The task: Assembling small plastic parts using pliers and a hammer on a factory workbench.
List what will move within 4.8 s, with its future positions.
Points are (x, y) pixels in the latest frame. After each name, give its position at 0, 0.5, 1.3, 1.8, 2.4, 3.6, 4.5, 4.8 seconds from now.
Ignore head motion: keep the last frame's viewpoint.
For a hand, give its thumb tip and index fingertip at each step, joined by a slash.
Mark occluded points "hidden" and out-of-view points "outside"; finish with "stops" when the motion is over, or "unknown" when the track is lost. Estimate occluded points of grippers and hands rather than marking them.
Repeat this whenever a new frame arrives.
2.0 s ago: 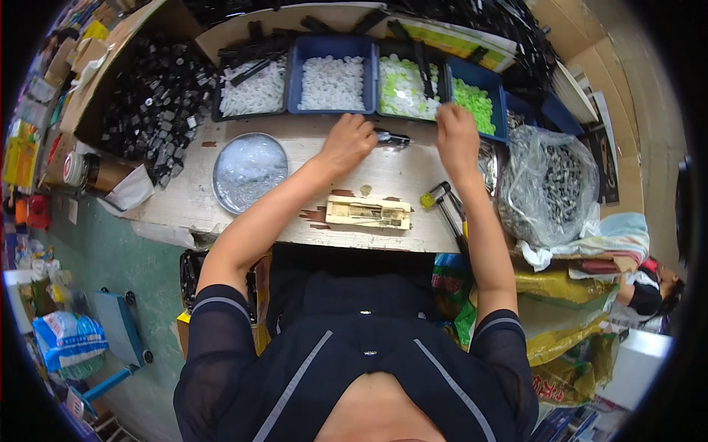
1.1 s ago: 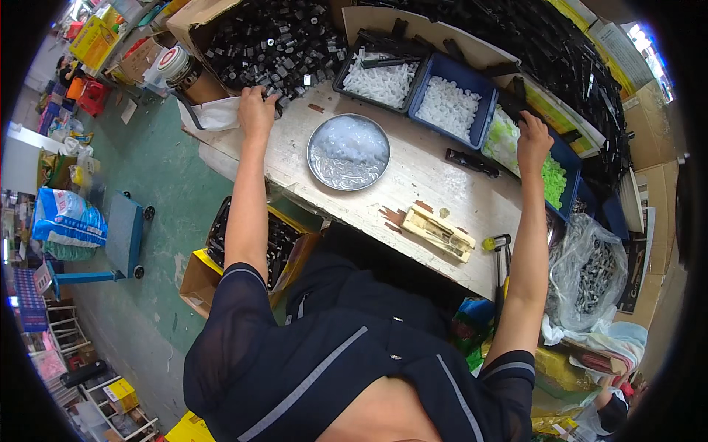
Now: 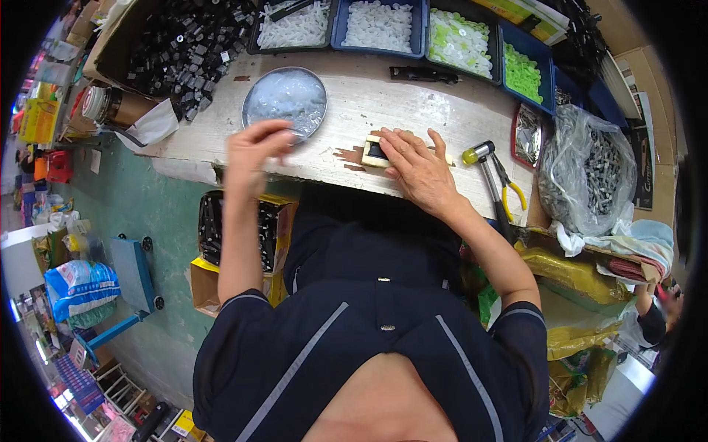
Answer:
small electric motor: (285, 138) (384, 149) stops
small white plastic gear: hidden hidden hidden hidden (373, 9) (434, 130) (422, 141) (418, 154)
thin metal axle pin: hidden hidden hidden hidden hidden (445, 124) (427, 134) (418, 152)
left hand: (286, 136)/(287, 124) (380, 144)/(375, 142) (382, 142)/(382, 137) (383, 39)/(371, 29) (376, 14)/(376, 16) (421, 135)/(423, 128) (414, 139)/(418, 134) (389, 134)/(394, 126)
right hand: (392, 168)/(388, 140) (401, 156)/(402, 139) (432, 132)/(432, 128) (521, 133)/(520, 130) (526, 131)/(525, 125) (447, 118)/(442, 116) (427, 146)/(429, 141) (421, 161)/(424, 160)

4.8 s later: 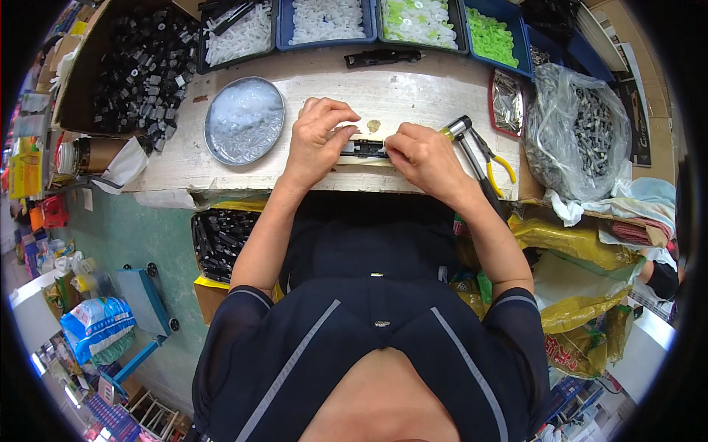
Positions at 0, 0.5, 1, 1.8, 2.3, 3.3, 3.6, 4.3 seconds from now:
small white plastic gear: hidden hidden hidden (326, 4) (369, 119) (361, 124) (363, 147) (361, 145)
thin metal axle pin: hidden hidden hidden hidden (379, 113) (363, 123) (367, 147) (362, 144)
left hand: (353, 129)/(356, 120) (345, 106)/(347, 98) (337, 33)/(333, 23) outside/(326, 1) (369, 126)/(370, 98) (361, 134)/(364, 117) (354, 145)/(357, 130) (356, 149)/(361, 133)
right hand: (392, 151)/(395, 149) (397, 154)/(398, 151) (419, 140)/(420, 134) (430, 126)/(432, 124) (386, 109)/(386, 110) (369, 128)/(373, 125) (376, 144)/(379, 140) (374, 144)/(374, 141)

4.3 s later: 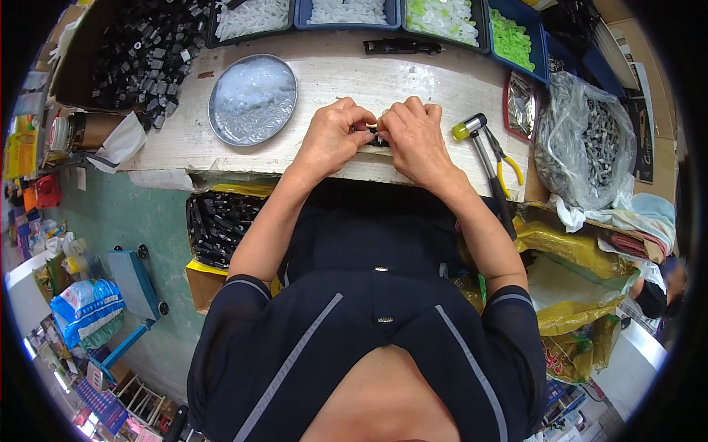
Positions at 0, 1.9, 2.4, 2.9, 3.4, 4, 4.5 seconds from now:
left hand: (369, 138)/(375, 121) (373, 151)/(383, 128) (371, 150)/(379, 129) (371, 153)/(379, 132) (372, 145)/(373, 130) (490, 44)/(488, 40) (508, 41)/(512, 36)
right hand: (387, 134)/(388, 131) (397, 145)/(396, 140) (407, 145)/(401, 137) (402, 148)/(391, 141) (448, 133)/(443, 125) (513, 113)/(513, 109) (519, 108)/(513, 99)

